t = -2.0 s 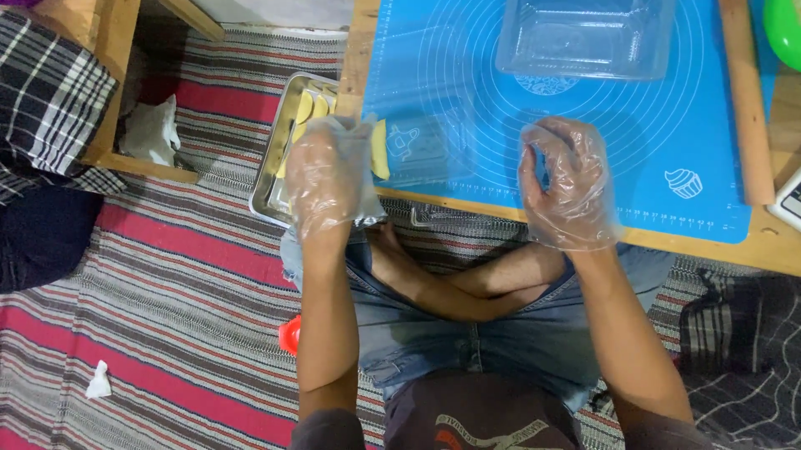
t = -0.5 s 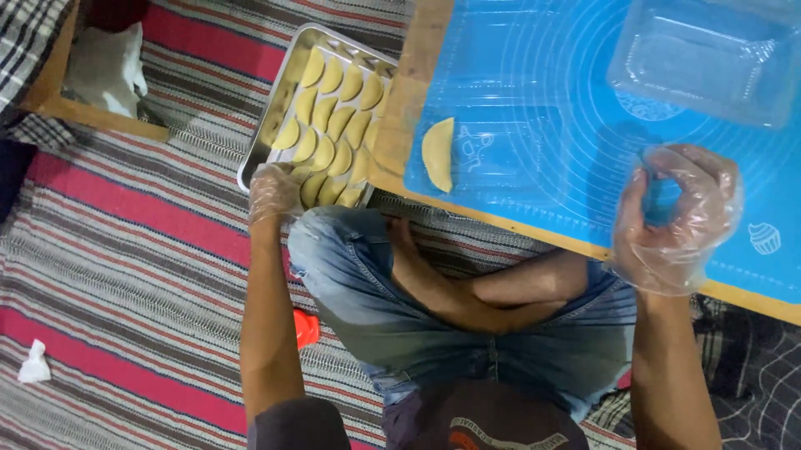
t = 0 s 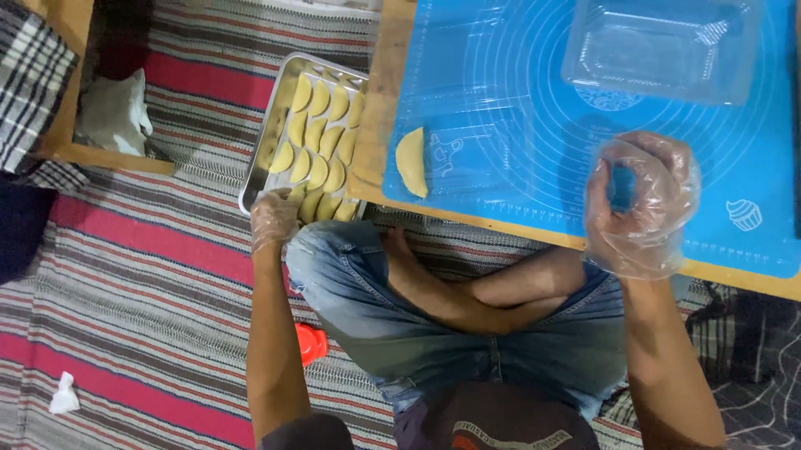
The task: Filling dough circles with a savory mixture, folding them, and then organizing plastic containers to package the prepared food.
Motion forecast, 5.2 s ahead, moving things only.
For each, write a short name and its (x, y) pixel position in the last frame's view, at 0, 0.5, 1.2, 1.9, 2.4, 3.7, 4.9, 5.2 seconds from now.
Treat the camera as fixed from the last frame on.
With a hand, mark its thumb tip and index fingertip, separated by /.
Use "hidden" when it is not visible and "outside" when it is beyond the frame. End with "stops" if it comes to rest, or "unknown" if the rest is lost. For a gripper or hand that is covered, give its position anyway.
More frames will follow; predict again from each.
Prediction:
yellow half-moon dumpling: (295, 195) (277, 171) (453, 152) (444, 157) stops
yellow half-moon dumpling: hidden hidden hidden hidden hidden (312, 199) (453, 188) (474, 179)
left hand: (292, 208)/(292, 197) (284, 179)/(277, 167) (481, 145)/(456, 144) (450, 143)/(445, 144) (220, 143)/(243, 168) (323, 197)/(315, 198) (453, 170)/(470, 164) (516, 187)/(480, 156)
right hand: (612, 155)/(607, 148) (625, 159)/(622, 153) (642, 171)/(642, 176) (640, 171)/(640, 171) (640, 162)/(641, 163) (621, 137)/(617, 132) (502, 254)/(506, 173) (511, 166)/(503, 147)

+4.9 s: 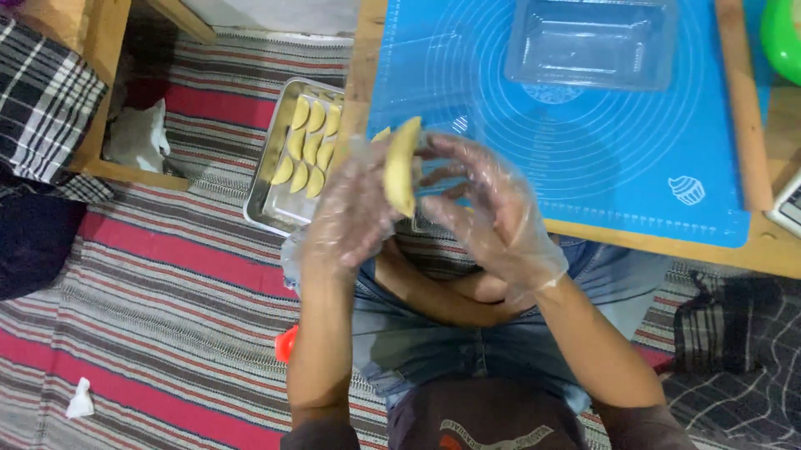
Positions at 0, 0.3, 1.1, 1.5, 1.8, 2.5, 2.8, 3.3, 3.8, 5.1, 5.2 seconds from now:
yellow half-moon dumpling: (400, 166) (425, 163) (429, 155) (438, 157) (439, 156) (433, 147) stops
clear plastic clamshell container: (432, 125) (432, 125) (418, 148) stops
left hand: (382, 140)/(401, 137) (445, 158)/(424, 139) (404, 141)/(424, 152) (417, 150)/(435, 129) (429, 146)/(443, 147) (339, 135)/(350, 144) (300, 149)/(319, 157) (229, 164)/(253, 180) (315, 216)/(307, 216) (332, 212)/(327, 208) (331, 212)/(327, 210)
right hand: (422, 204)/(427, 142) (440, 141)/(437, 128) (424, 126)/(431, 124) (451, 119)/(432, 126) (447, 121)/(432, 120) (439, 124)/(430, 120) (460, 119)/(445, 124) (506, 100)/(491, 94) (529, 136)/(546, 134) (532, 136)/(530, 129) (532, 137)/(529, 128)

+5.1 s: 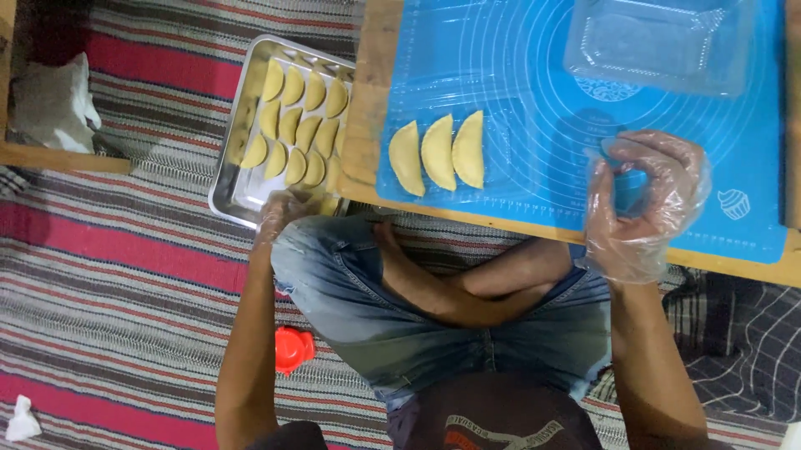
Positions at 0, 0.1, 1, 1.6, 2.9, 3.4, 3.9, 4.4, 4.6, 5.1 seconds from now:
yellow half-moon dumpling: hidden hidden (309, 204) (280, 198) (486, 136) (485, 145) (478, 138) stops
left hand: (320, 205)/(313, 199) (320, 205)/(313, 201) (320, 212)/(314, 203) (283, 200)/(280, 196) (546, 142)/(522, 126) (523, 139)/(506, 141) (449, 114)/(428, 104) (396, 167)/(376, 168) (393, 170)/(376, 164) (379, 172)/(379, 169)
right hand: (611, 154)/(614, 148) (610, 155)/(613, 147) (614, 158)/(610, 155) (617, 156)/(611, 154) (641, 183)/(644, 184) (650, 185)/(650, 188) (643, 184)/(644, 178) (549, 165)/(556, 144) (526, 168)/(529, 149) (520, 179)/(528, 149)

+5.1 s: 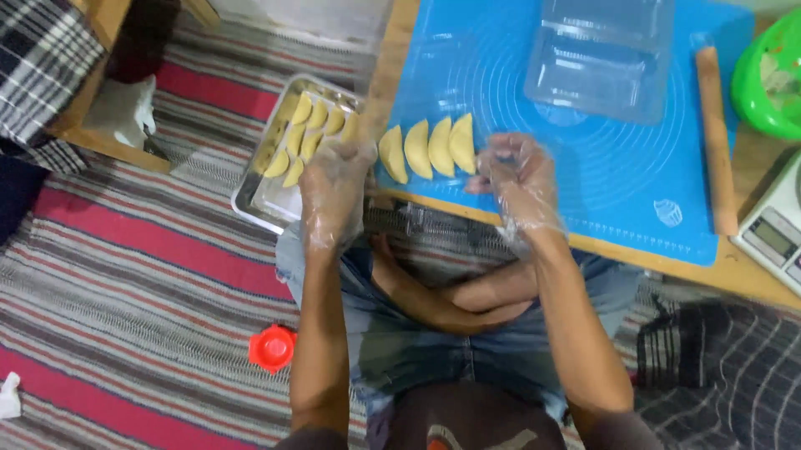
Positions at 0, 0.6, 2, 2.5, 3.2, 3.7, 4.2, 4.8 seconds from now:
clear plastic clamshell container: (428, 146) (431, 159) (394, 156) (339, 153) (337, 137) (272, 75) (344, 59) (359, 45)
left hand: (373, 146)/(375, 150) (282, 160)/(289, 162) (295, 135)/(338, 162) (293, 140)/(297, 127) (311, 157)/(304, 135) (250, 90)/(237, 66) (335, 65)/(326, 64) (336, 45)/(337, 59)
right hand: (482, 157)/(490, 139) (495, 175)/(502, 157) (456, 169)/(460, 169) (390, 167)/(395, 167) (398, 158)/(401, 156) (472, 142)/(484, 131) (478, 150)/(484, 150) (473, 141)/(478, 143)

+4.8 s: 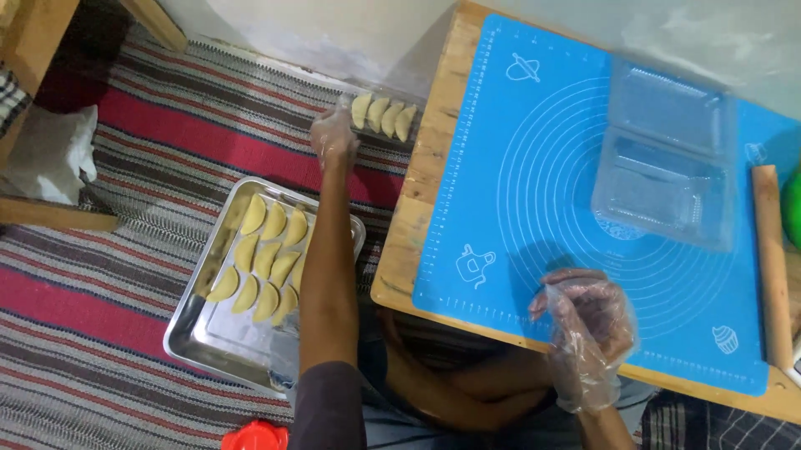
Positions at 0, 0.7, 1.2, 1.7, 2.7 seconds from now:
clear plastic clamshell container: (380, 117) (390, 148) (390, 148) hidden hidden
stack of clear plastic clamshell containers: (663, 191) (663, 191) (662, 204) (689, 249) (655, 209)
left hand: (341, 102)/(339, 113) (215, 159)/(220, 165) (215, 359)/(216, 358) (462, 363)/(458, 339) (444, 374)/(431, 344)
right hand: (555, 292)/(561, 295) (615, 301)/(645, 306) (662, 250)/(662, 238) (687, 293)/(698, 289) (659, 259)/(662, 262)

